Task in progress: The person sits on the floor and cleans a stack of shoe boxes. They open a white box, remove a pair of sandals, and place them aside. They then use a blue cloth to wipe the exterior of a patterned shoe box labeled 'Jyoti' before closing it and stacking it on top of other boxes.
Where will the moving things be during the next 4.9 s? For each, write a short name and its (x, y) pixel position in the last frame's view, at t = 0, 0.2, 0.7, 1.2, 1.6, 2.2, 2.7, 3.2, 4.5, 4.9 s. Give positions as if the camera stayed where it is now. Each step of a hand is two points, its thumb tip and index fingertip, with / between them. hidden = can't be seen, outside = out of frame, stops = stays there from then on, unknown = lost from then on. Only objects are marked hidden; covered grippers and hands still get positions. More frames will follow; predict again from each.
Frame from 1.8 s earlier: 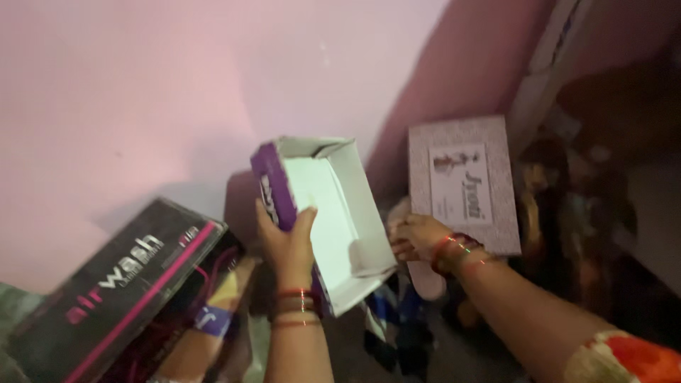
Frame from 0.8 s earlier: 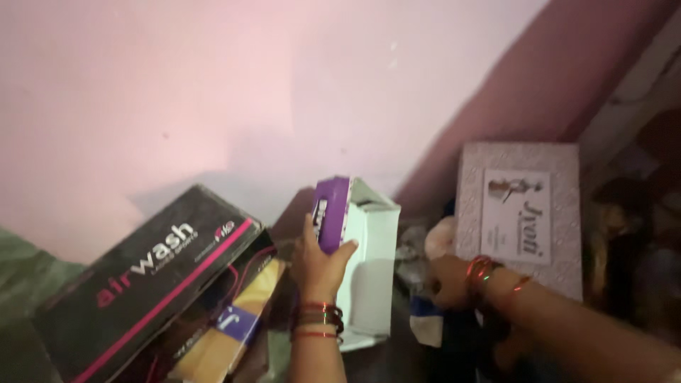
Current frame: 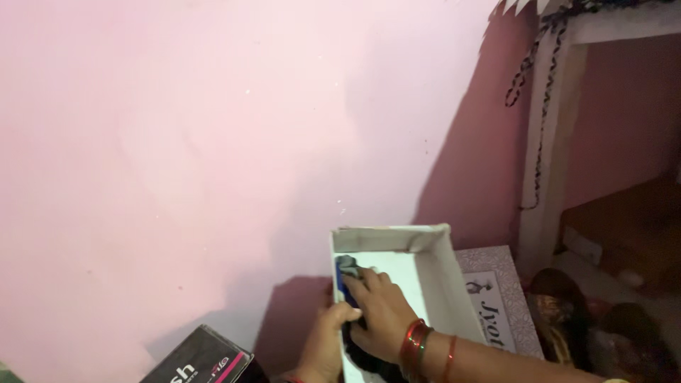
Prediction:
purple and white open shoe box: (402, 298) (372, 294) (378, 318) (375, 322) (365, 333) (345, 296) (367, 304) (392, 319) (498, 318) (494, 317)
blue, black and white cloth: (356, 314) (384, 281) (330, 334) (352, 349) (406, 321) outside stops
gold wedge sandal: (636, 346) (636, 346) (636, 346) (636, 346) (636, 346) (636, 346) (636, 346) (636, 346) (643, 379) (669, 364)
left hand: (351, 309)/(360, 294) (331, 297)/(318, 262) (328, 306)/(317, 265) (332, 306)/(317, 265) (351, 315)/(314, 265) (347, 315)/(312, 249) (328, 309)/(309, 266) (326, 289)/(334, 279) (469, 311)/(447, 300) (457, 308)/(432, 303)
right hand: (359, 318)/(352, 270) (380, 281)/(374, 244) (349, 354)/(325, 327) (374, 377)/(356, 377) (403, 361)/(402, 350) (420, 367)/(418, 339) (397, 296)/(403, 261) (436, 318)/(419, 264) (638, 371)/(627, 326) (662, 313)/(639, 302)

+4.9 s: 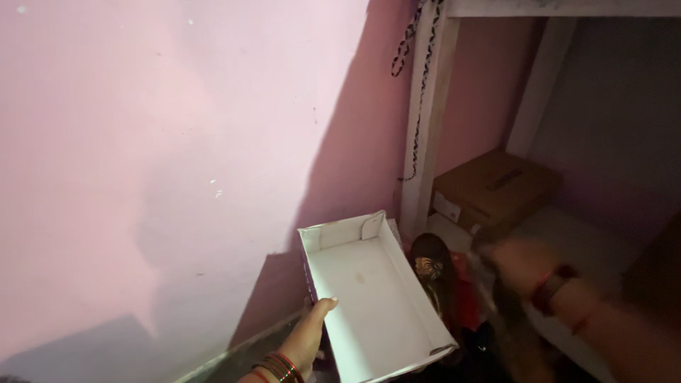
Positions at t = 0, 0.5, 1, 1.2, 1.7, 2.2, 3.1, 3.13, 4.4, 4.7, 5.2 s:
gold wedge sandal: (505, 309) (366, 291) (353, 325) (347, 322) (359, 312) (353, 301) (345, 310) (345, 309) (354, 308) (357, 307) (350, 308)
gold wedge sandal: (436, 279) (436, 279) (436, 279) (436, 279) (436, 279) (436, 279) (436, 279) (436, 279) hidden (442, 277) (448, 302)
left hand: (335, 298)/(315, 295) (314, 291)/(315, 293) (320, 297)/(311, 298) (315, 292)/(318, 291) (326, 283)/(319, 285) (329, 288)/(342, 295) (325, 292)/(334, 295) (324, 292)/(335, 296) (322, 290)/(329, 295) (323, 288)/(333, 303) (314, 288)/(327, 303)
right hand: (498, 265)/(483, 258) (402, 233)/(375, 208) (352, 275)/(350, 269) (357, 286)/(356, 279) (347, 324)/(360, 278) (347, 301)/(360, 298) (349, 336)/(350, 278) (350, 332)/(348, 274) (410, 265)/(409, 254) (441, 267)/(435, 248) (435, 279)/(428, 254)

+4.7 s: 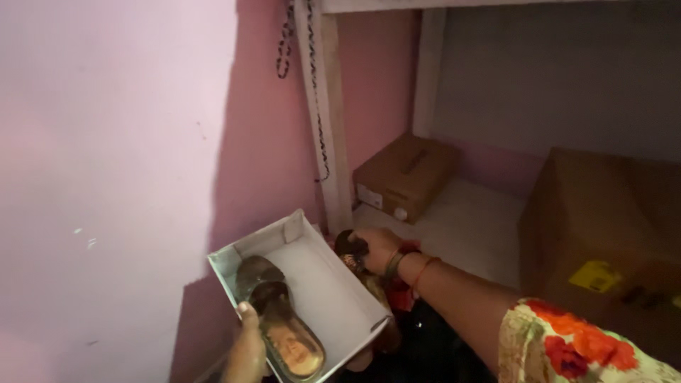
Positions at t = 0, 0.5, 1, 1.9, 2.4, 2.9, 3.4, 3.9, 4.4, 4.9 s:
gold wedge sandal: (360, 266) (367, 289) (389, 254) (283, 237) (291, 287) (316, 275) (319, 296) (309, 292) (300, 292) (295, 299)
left hand: (245, 306)/(261, 317) (234, 308)/(254, 320) (237, 297)/(250, 310) (242, 298)/(251, 308) (246, 300)/(247, 305) (240, 301)/(248, 308) (238, 302)/(245, 307) (227, 301)/(250, 310) (222, 303)/(244, 317) (222, 304)/(237, 312)
right hand: (359, 257)/(351, 240) (354, 270)/(345, 247) (379, 226)/(367, 207) (317, 204)/(329, 190) (314, 296)/(321, 269) (322, 322)/(334, 289) (315, 316)/(326, 296) (295, 289)/(313, 280) (298, 308)/(307, 294) (306, 344)/(288, 291)

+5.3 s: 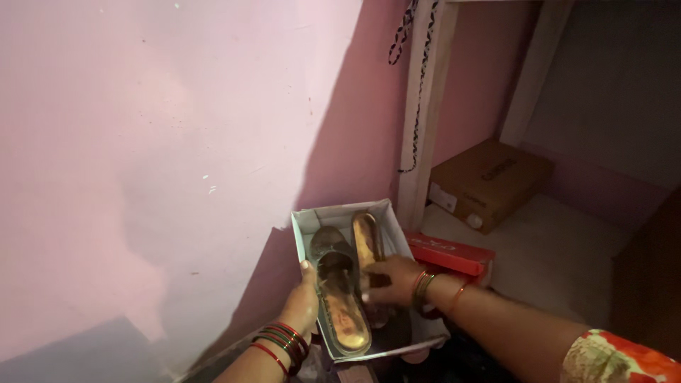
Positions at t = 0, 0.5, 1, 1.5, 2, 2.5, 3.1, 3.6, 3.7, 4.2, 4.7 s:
purple and white open shoe box: (364, 282) (364, 283) (356, 281) (353, 258) (324, 267) (108, 372) outside outside stops
gold wedge sandal: (339, 293) (340, 292) (342, 286) (336, 275) (217, 364) hidden hidden outside stops
gold wedge sandal: (378, 277) (376, 275) (376, 272) (378, 250) (310, 273) outside outside outside stops
patterned Jyoti shoe box lid: hidden hidden hidden hidden hidden hidden hidden (374, 299) (374, 299) (369, 275) (386, 266)
left hand: (305, 262)/(319, 278) (305, 266)/(314, 279) (299, 262)/(316, 282) (291, 249)/(315, 255) (213, 285)/(249, 276) outside outside (331, 319)/(309, 290) (349, 310)/(328, 285) (356, 319)/(337, 313) (381, 317)/(368, 319)
right hand: (370, 297)/(367, 264) (384, 283)/(355, 244) (405, 272)/(404, 235) (411, 247)/(402, 227) (354, 259)/(342, 233) (120, 368)/(103, 328) outside (335, 309)/(335, 281) (351, 304)/(347, 277) (369, 329)/(356, 304) (370, 334)/(359, 319)

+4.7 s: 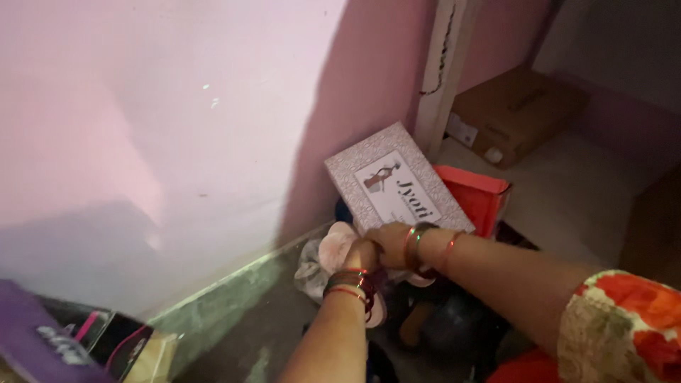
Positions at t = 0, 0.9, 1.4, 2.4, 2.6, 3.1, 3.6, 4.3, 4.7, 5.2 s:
blue, black and white cloth: (366, 368) (366, 368) (360, 361) (266, 221) (286, 183) (287, 186) (271, 193) (375, 158) (399, 149) (395, 169)
patterned Jyoti shoe box lid: (397, 195) (331, 223) (308, 288) (309, 214) (323, 199) (304, 174) (302, 168) (292, 237) (301, 170) (315, 91)
left hand: (390, 245)/(377, 247) (301, 244)/(295, 240) (277, 306)/(269, 294) (264, 212)/(280, 216) (278, 193)/(292, 192) (269, 176)/(286, 176) (235, 170)/(278, 179) (273, 230)/(274, 204) (256, 183)/(253, 157) (279, 146)/(274, 126)
right hand: (379, 261)/(367, 247) (375, 314)/(363, 306) (369, 375)/(341, 343) (294, 239)/(291, 215) (306, 206)/(308, 168) (306, 212)/(311, 170) (297, 229)/(274, 188) (373, 143)/(354, 112) (401, 130)/(393, 105) (388, 161)/(385, 130)

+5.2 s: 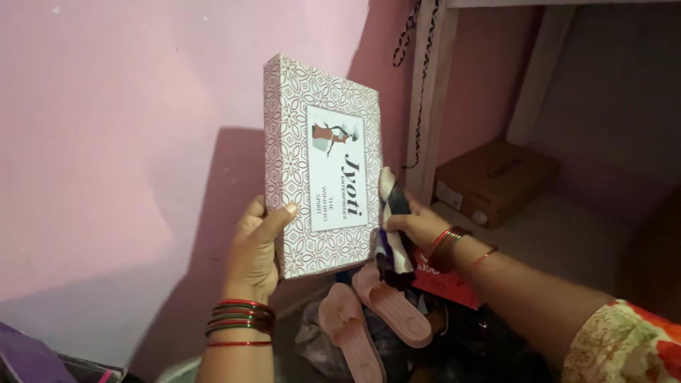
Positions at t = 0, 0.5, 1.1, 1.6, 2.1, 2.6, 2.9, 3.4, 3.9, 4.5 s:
blue, black and white cloth: (393, 232) (364, 204) (384, 206) (382, 222) (382, 228) (371, 246) (340, 255) (342, 250) (351, 233) (374, 226)
patterned Jyoti shoe box lid: (328, 168) (315, 168) (313, 172) (331, 179) (357, 214) (354, 243) (344, 242) (339, 233) (342, 213) (347, 221)
left hand: (295, 211)/(289, 195) (325, 206)/(322, 198) (302, 191)/(318, 184) (321, 195)/(333, 198) (345, 215)/(355, 220) (339, 229)/(351, 243) (328, 230)/(338, 254) (326, 224)/(335, 239) (327, 212)/(341, 220) (326, 216)/(340, 225)
right hand: (386, 225)/(382, 198) (354, 225)/(373, 181) (380, 233)/(385, 190) (381, 235)/(381, 202) (377, 239)/(380, 213) (371, 252)/(379, 208) (350, 277)/(351, 234) (353, 278)/(352, 231) (359, 269)/(363, 208) (365, 250)/(373, 204)

